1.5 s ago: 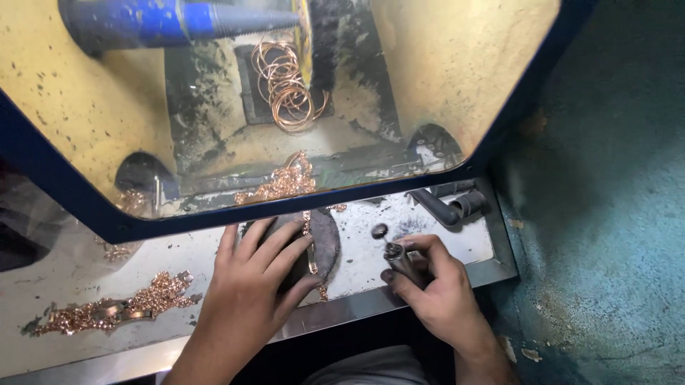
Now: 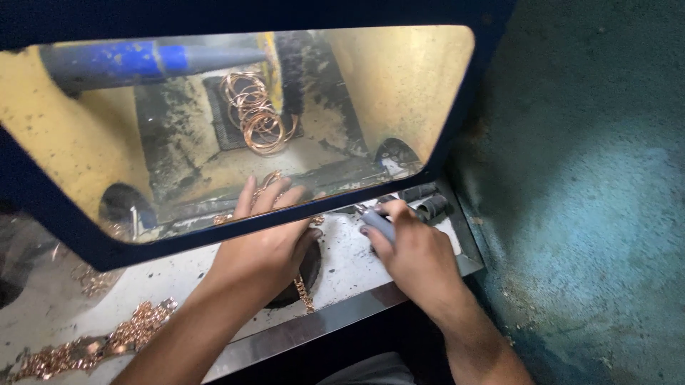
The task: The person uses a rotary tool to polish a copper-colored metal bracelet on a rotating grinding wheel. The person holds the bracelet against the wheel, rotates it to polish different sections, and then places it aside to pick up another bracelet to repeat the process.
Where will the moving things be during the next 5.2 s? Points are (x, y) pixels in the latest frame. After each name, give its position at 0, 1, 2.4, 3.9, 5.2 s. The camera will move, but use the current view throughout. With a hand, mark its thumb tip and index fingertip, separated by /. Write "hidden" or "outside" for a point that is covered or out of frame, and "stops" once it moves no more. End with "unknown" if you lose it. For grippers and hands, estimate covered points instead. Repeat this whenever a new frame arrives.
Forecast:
gray rotary tool handpiece: (381, 226) (347, 257) (349, 269) (346, 268) (349, 279)
copper chain bracelet with plate: (301, 287) (299, 269) stops
left hand: (314, 234)/(314, 209) (305, 296)/(294, 246) stops
right hand: (372, 232)/(384, 214) (332, 269)/(342, 247) (333, 284)/(344, 261) (330, 282)/(341, 257) (339, 301)/(347, 268)

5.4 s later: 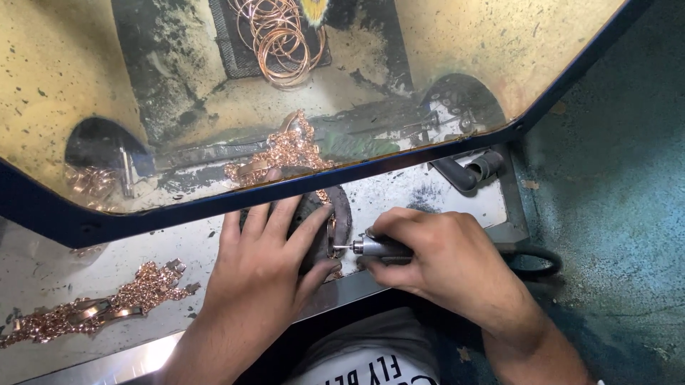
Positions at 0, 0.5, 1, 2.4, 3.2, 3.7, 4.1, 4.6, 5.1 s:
gray rotary tool handpiece: (386, 248) (430, 204) (432, 180) (410, 232) (399, 232) (383, 238) (378, 240) (380, 254) (384, 237)
left hand: (332, 266)/(324, 208) (335, 276)/(323, 210) (344, 266)/(302, 254) (328, 271)/(329, 213) stops
right hand: (368, 266)/(377, 233) (407, 210)/(425, 186) (410, 181)/(432, 168) (386, 243)/(403, 218) (378, 244)/(393, 220) (360, 253)/(374, 229) (359, 249)/(380, 236) (366, 269)/(384, 248) (360, 247)/(376, 224)

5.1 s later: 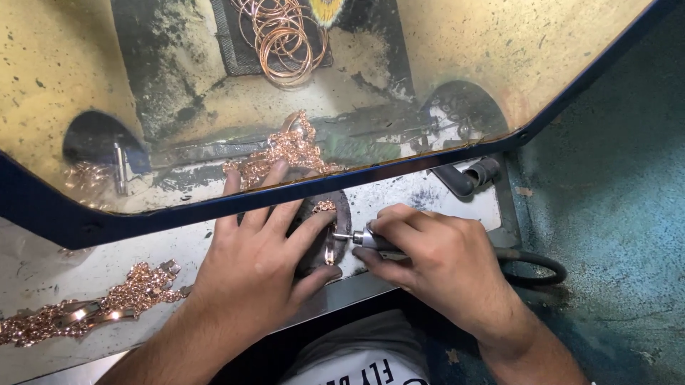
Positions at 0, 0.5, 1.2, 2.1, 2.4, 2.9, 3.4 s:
gray rotary tool handpiece: (383, 242) (382, 244) (382, 257) (380, 243) (395, 238) (381, 243) (380, 258)
right hand: (360, 252)/(376, 229) (365, 253)/(379, 234) (362, 270)/(375, 245) (361, 252)/(376, 231) (376, 252)/(395, 230) (360, 250)/(378, 233) (361, 272)/(385, 254)

